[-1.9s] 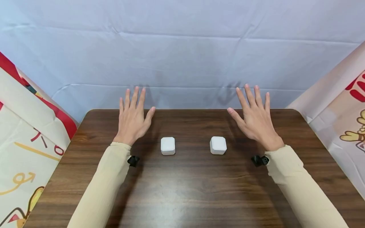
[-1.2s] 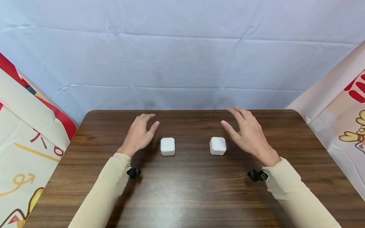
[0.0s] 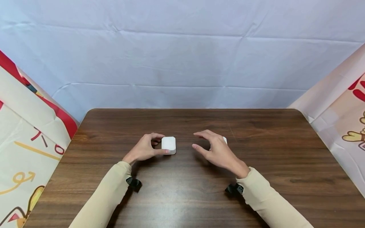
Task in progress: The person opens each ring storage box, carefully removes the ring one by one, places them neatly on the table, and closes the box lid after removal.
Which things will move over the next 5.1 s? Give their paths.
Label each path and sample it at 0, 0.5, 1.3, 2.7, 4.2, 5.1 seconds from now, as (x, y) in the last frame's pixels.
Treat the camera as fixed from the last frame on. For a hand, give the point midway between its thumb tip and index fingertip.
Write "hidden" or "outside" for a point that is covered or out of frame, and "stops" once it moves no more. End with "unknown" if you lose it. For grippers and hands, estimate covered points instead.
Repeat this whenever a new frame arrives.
right hand: (197, 140) (188, 143) (180, 146) (175, 146) (176, 143) (176, 138)

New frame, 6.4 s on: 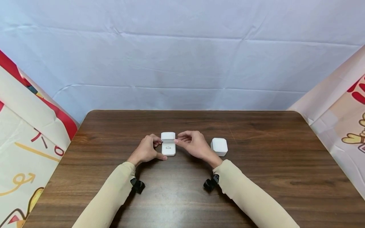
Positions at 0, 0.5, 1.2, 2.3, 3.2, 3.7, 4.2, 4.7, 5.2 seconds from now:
silver ring: (168, 148) (168, 148) (168, 148) (168, 148) (169, 147) (170, 158) (171, 169) stops
right hand: (180, 139) (180, 146) (175, 148) (174, 148) (175, 148) (177, 160) (178, 169) stops

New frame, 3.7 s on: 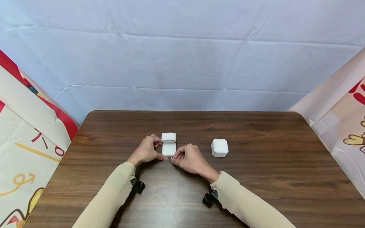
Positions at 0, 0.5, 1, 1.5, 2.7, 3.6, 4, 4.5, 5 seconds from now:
silver ring: (171, 159) (171, 170) (171, 172) (170, 172) (167, 166) stops
right hand: (177, 161) (179, 170) (178, 172) (178, 171) (178, 162) (178, 138) stops

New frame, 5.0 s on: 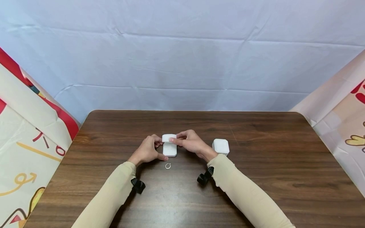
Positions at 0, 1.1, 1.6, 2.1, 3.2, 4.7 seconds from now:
left hand: (171, 152) (172, 152) (172, 151) (171, 151) (176, 140) (213, 142)
right hand: (177, 138) (176, 144) (176, 148) (177, 148) (200, 142) (229, 150)

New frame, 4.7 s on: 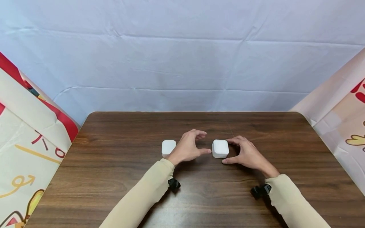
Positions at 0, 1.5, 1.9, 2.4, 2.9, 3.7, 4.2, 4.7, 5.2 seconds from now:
left hand: (213, 142) (223, 147) (223, 147) (223, 145) (223, 143) (222, 140) (219, 137) (215, 144) (220, 150)

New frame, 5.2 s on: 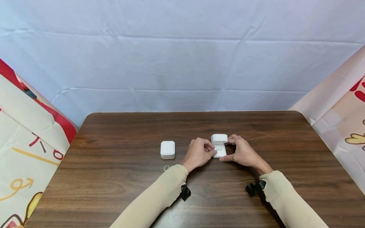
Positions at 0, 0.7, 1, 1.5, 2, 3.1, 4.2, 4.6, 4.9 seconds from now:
silver ring: (219, 149) (219, 149) (220, 149) (219, 149) (221, 148) (221, 160) (221, 175) stops
left hand: (219, 150) (222, 149) (221, 149) (221, 150) (222, 149) (223, 161) (223, 175) (223, 174) (221, 163)

